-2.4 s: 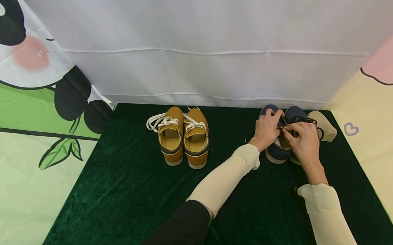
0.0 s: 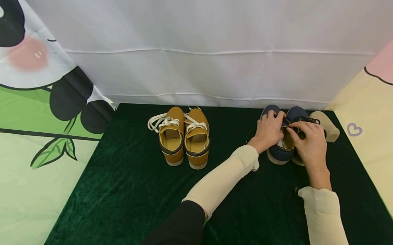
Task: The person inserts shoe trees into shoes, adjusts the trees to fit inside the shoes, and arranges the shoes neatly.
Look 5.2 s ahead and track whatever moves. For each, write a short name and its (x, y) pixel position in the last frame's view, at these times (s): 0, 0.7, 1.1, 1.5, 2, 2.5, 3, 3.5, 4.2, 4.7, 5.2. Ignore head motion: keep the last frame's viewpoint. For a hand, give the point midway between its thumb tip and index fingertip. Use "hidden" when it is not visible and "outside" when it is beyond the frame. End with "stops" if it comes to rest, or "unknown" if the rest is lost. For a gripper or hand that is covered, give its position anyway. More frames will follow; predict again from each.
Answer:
beige shoe tree: (326, 126) (326, 126) (326, 126) (326, 126) (326, 126) (326, 126) (323, 122) (323, 121) (324, 124) (329, 127) (332, 131)
left hand: (278, 123) (290, 126) (297, 126) (300, 123) (299, 125) (299, 125) (299, 124) (297, 124) (293, 125) stops
right hand: (283, 127) (298, 125) (305, 126) (310, 126) (320, 125) (322, 125) (318, 128) (316, 131) (318, 132) (324, 133) (334, 136)

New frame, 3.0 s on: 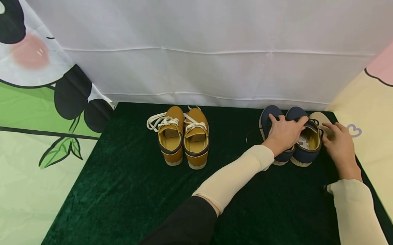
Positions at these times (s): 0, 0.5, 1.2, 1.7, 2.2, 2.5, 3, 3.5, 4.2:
beige shoe tree: (323, 123) (323, 123) (324, 126) (329, 129) (334, 132) (334, 135) (333, 140) (326, 147) (310, 146)
right hand: (317, 129) (315, 132) (317, 132) (323, 134) (333, 137) (334, 139) (332, 145) (325, 150) (310, 147)

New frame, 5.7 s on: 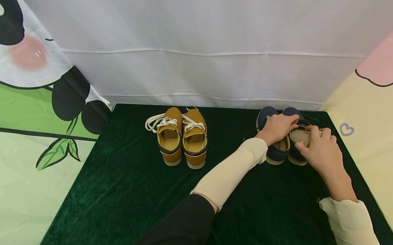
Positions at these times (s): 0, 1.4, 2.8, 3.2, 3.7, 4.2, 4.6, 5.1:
right hand: (298, 135) (306, 135) (302, 132) (301, 131) (300, 131) (298, 129) (297, 129) (302, 131)

